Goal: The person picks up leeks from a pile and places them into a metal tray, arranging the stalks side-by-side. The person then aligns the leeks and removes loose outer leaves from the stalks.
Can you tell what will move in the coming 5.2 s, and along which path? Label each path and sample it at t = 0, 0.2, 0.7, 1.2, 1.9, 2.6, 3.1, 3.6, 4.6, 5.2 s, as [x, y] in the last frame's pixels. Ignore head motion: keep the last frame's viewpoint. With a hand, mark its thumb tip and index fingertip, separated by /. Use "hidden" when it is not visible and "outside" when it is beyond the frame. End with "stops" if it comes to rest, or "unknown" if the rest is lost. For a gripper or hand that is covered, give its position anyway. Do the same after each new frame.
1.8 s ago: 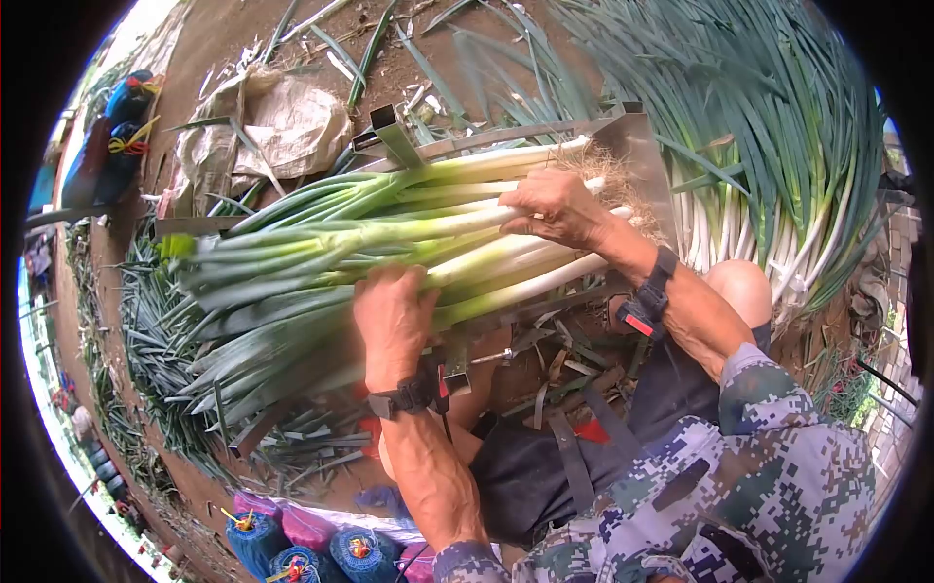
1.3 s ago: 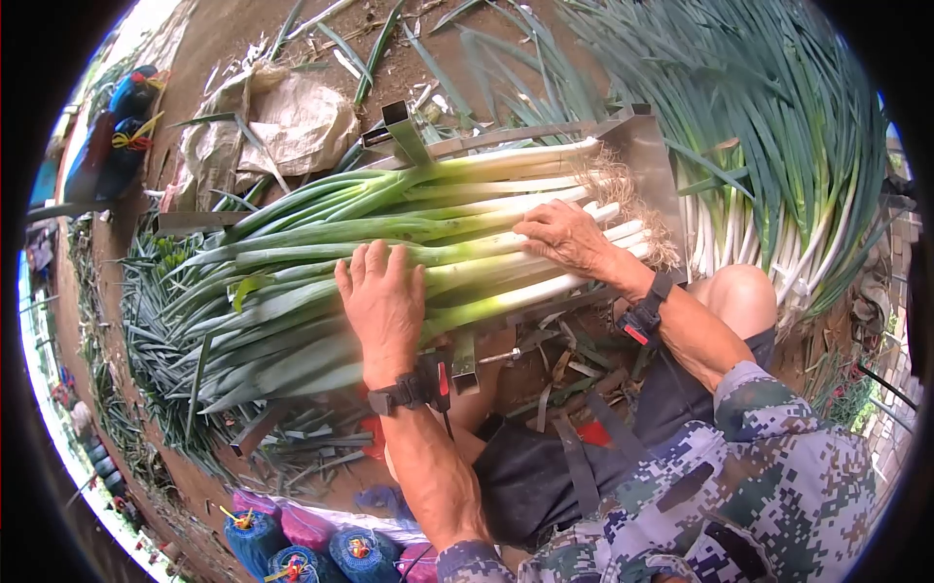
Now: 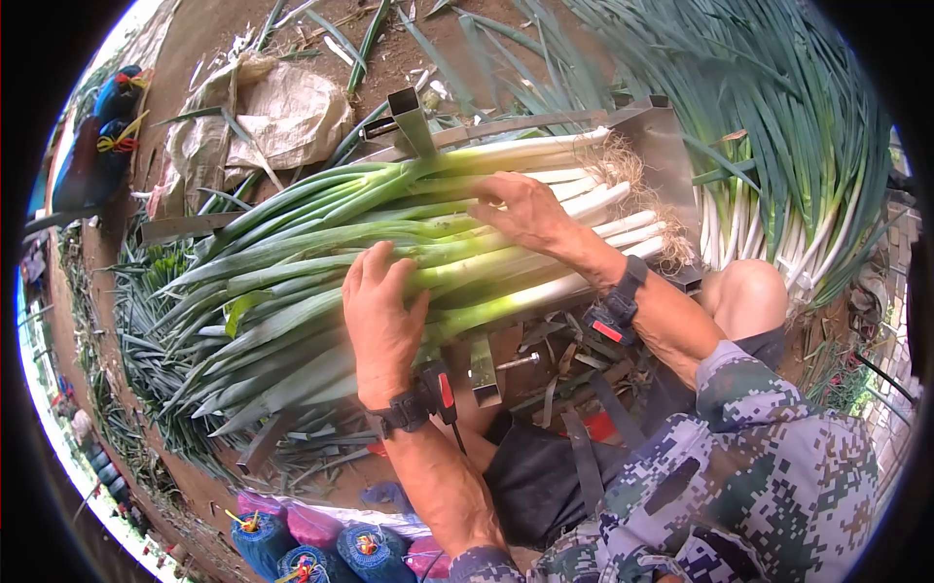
leek with a curled light-green leaf: [438, 252] [438, 252] [437, 251] [440, 236] [459, 243] stops
thick leek: [445, 274] [454, 278] [455, 272] [455, 272] [449, 288] [441, 167] [445, 172] [445, 194] stops
left hand: [420, 296]/[408, 264] [424, 299]/[413, 282] [405, 314]/[398, 309] [422, 310]/[418, 275] [404, 333]/[378, 305] [409, 199]/[381, 165] [393, 219]/[366, 178] [415, 211]/[383, 195] [418, 219]/[397, 199] [411, 228]/[392, 207]
right hand: [470, 215]/[479, 198] [502, 264]/[506, 228] [508, 246]/[511, 224] [516, 234]/[508, 211] [553, 278]/[552, 239] [519, 158]/[519, 133] [505, 170]/[507, 139] [517, 184]/[515, 161] [561, 221]/[569, 213] [589, 208]/[585, 192]

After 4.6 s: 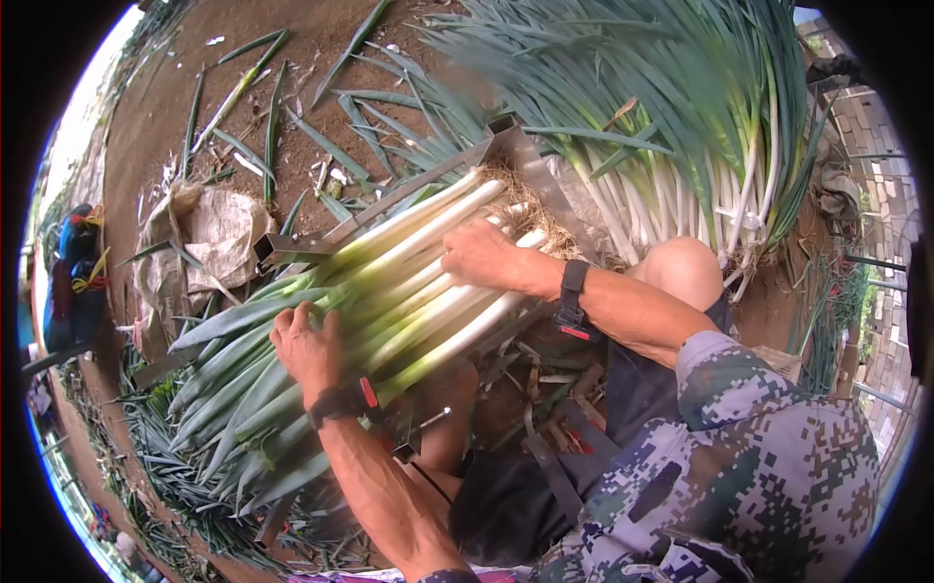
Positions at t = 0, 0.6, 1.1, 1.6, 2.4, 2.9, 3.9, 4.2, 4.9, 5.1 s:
small bunch of slender leeks: hidden [477, 141] [477, 141] [550, 164] [571, 165] [709, 166] [313, 364] [319, 340] [322, 357] [309, 386]
left hand: [331, 318]/[311, 307] [328, 328]/[309, 315] [319, 335]/[301, 321] [319, 332]/[296, 320] [320, 336]/[303, 320] [327, 328]/[309, 315] [346, 372]/[328, 357] [324, 352]/[306, 336] [351, 335]/[335, 340] [320, 348]/[308, 365]
right hand: [457, 275]/[462, 265] [482, 253]/[472, 239] [591, 222]/[591, 224] [587, 222]/[593, 217] [613, 265]/[607, 250] [741, 249]/[711, 222] [451, 252]/[438, 242] [429, 274]/[422, 246] [377, 332]/[379, 300] [367, 352]/[373, 318]

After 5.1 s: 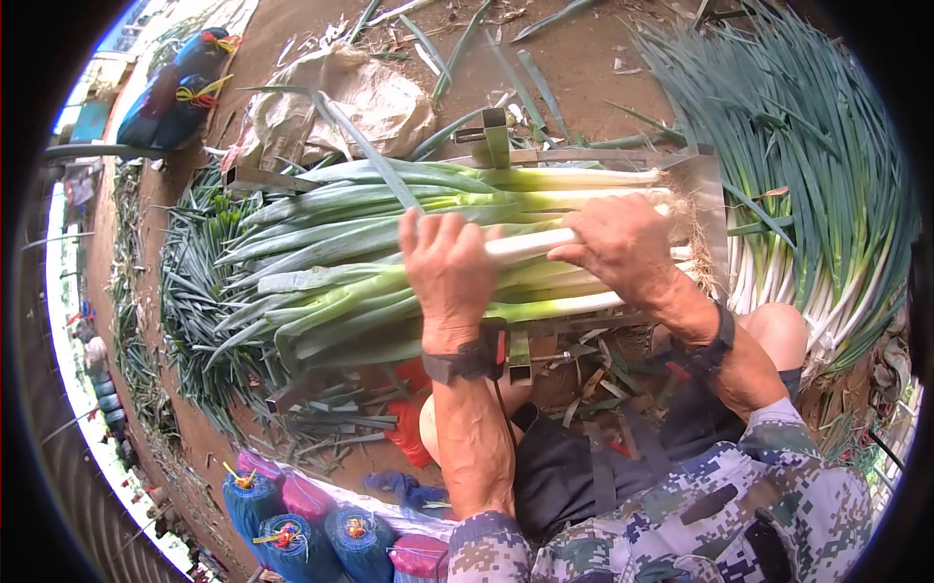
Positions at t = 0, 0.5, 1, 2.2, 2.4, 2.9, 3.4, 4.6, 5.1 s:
small bunch of slender leeks: [482, 255] [493, 247] [509, 228] [480, 266] stops
long loose green leaf: [374, 157] [374, 157] [374, 157] [374, 157] [374, 157] [336, 111] [339, 137] [353, 192] [265, 282]
left hand: [487, 234]/[469, 242] [450, 263]/[435, 236] [469, 186]/[451, 153] [472, 235]/[465, 215] [432, 172]/[416, 154] [393, 139]/[382, 156] [457, 208]/[449, 204] [369, 230]/[357, 240] [313, 284]/[303, 283]
right hand: [554, 256]/[575, 230] [639, 230]/[653, 201] [608, 180]/[621, 178] [571, 210]/[577, 191] [575, 214]/[578, 193] [575, 206]/[586, 167] [581, 204]/[585, 161] stops

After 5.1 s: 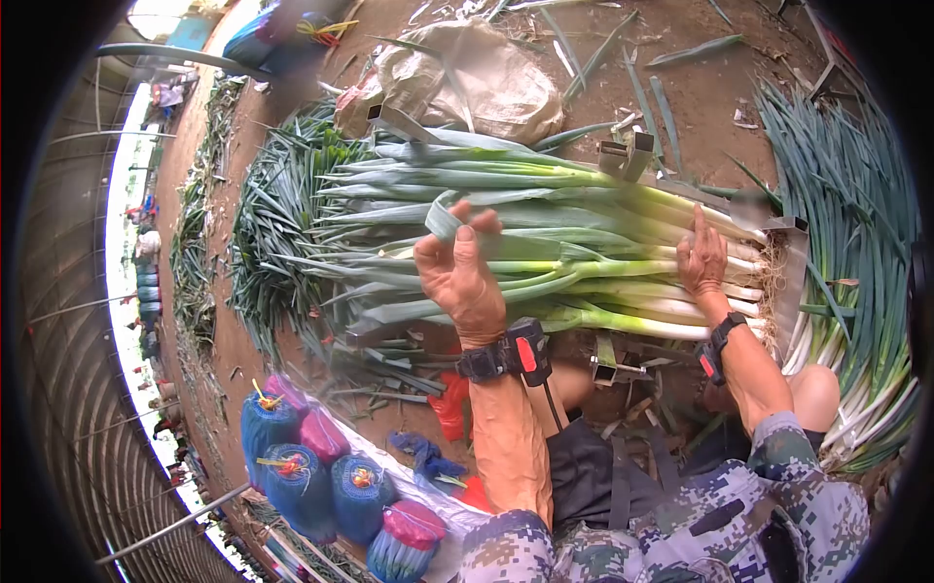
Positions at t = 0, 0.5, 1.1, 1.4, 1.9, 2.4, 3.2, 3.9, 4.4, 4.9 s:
long loose green leaf: [442, 216] [453, 183] [425, 163] [425, 163] [425, 163] [425, 163] [425, 163] [417, 206] [490, 212] hidden
left hand: [461, 233]/[451, 230] [436, 228]/[429, 226] [521, 220]/[515, 215] [525, 238]/[514, 237] [453, 185]/[462, 196] [451, 401]/[438, 418] [512, 416]/[490, 396] [514, 493]/[502, 485] [506, 489]/[496, 483] [532, 505]/[529, 503]
right hand: [685, 239]/[699, 204] [686, 239]/[700, 203] [685, 239]/[698, 202] [686, 240]/[699, 204] [686, 241]/[698, 204] [687, 239]/[699, 202] [627, 240]/[626, 206] [424, 239]/[443, 203] [417, 301]/[409, 271] [651, 290]/[630, 281]

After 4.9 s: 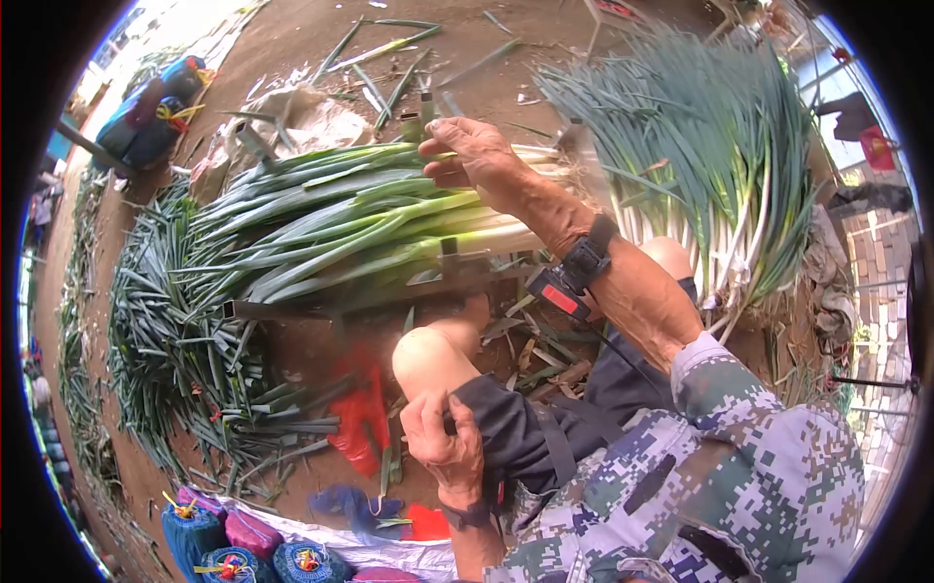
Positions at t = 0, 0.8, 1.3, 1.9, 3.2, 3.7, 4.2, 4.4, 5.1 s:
bunch of long leafy leeks: hidden [742, 203] [742, 203] [737, 199] [582, 161] [426, 208] [436, 187] [426, 195] [406, 212]
left hand: [449, 400]/[442, 391] [700, 357]/[682, 340] [703, 330]/[709, 322] [700, 331]/[711, 322] [652, 169]/[633, 135] [403, 225]/[399, 229] [414, 218]/[411, 180] [414, 228]/[409, 186] [408, 160]/[400, 146]
right hand: [436, 120]/[427, 136] [655, 270]/[652, 259] [731, 241]/[753, 243] [734, 245]/[749, 241] [700, 281]/[707, 228] [539, 199]/[519, 176] [498, 195]/[509, 167] [509, 207]/[514, 181] [483, 221]/[485, 182]

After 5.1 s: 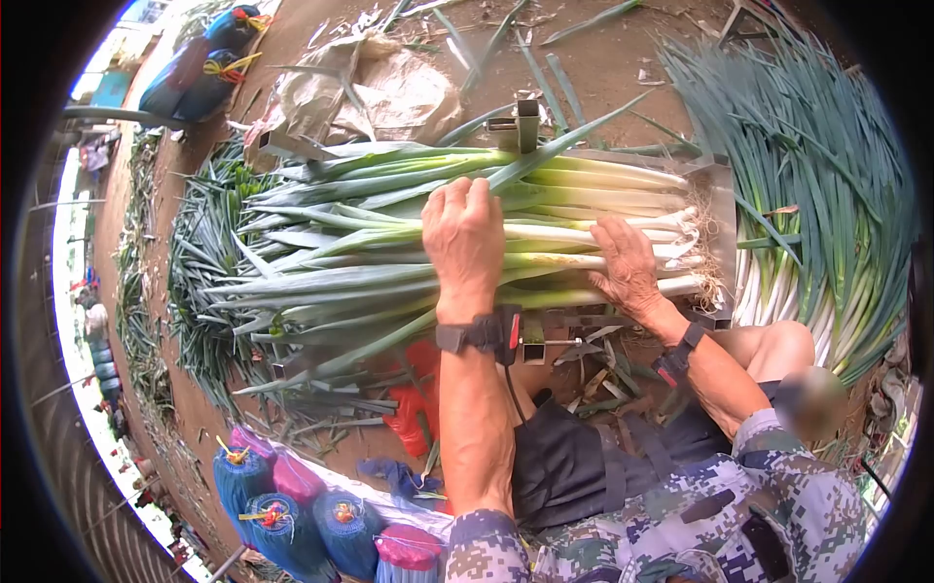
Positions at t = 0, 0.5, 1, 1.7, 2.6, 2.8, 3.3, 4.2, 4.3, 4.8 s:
bunch of long leafy leeks: [489, 248] [474, 244] [479, 242] [517, 246] [521, 201] [523, 207] [532, 230] [536, 232] [537, 240] [547, 232]
left hand: [495, 201]/[484, 183] [390, 182]/[381, 185] [401, 208]/[392, 192] [523, 217]/[502, 230] [470, 188]/[465, 162] [469, 182]/[464, 160] [484, 250]/[482, 219] [487, 260]/[483, 235] [484, 254]/[483, 230] [476, 264]/[480, 228]
right hand: [583, 276]/[594, 225] [583, 272]/[595, 223] [588, 267]/[599, 223] [590, 258]/[597, 235] [641, 200]/[644, 183] [640, 203]/[644, 184] [614, 242]/[614, 220] [614, 215]/[625, 187] [602, 241]/[606, 212] [594, 238]/[600, 222]

